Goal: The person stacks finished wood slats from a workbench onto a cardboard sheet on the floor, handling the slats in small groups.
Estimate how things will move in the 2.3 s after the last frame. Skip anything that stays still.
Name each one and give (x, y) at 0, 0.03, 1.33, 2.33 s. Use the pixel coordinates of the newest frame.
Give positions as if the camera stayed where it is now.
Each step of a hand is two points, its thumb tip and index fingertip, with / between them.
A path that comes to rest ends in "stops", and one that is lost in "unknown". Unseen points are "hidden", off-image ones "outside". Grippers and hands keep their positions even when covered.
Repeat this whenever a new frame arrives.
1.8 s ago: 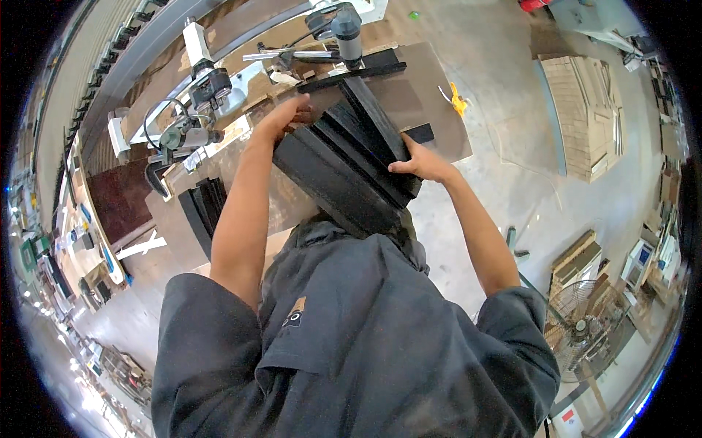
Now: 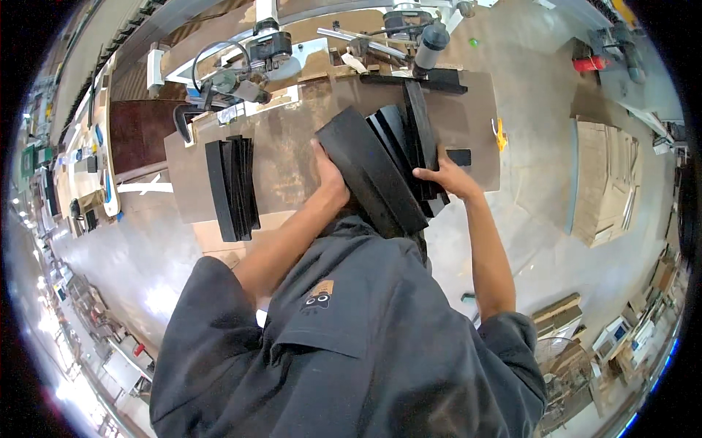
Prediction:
left hand: (311, 142)/(348, 137) (311, 141)/(349, 136) (328, 151)/(344, 143) (349, 164)/(364, 164)
right hand: (416, 175)/(440, 142) (415, 173)/(440, 140) (397, 164)/(400, 142) (412, 174)/(413, 151)

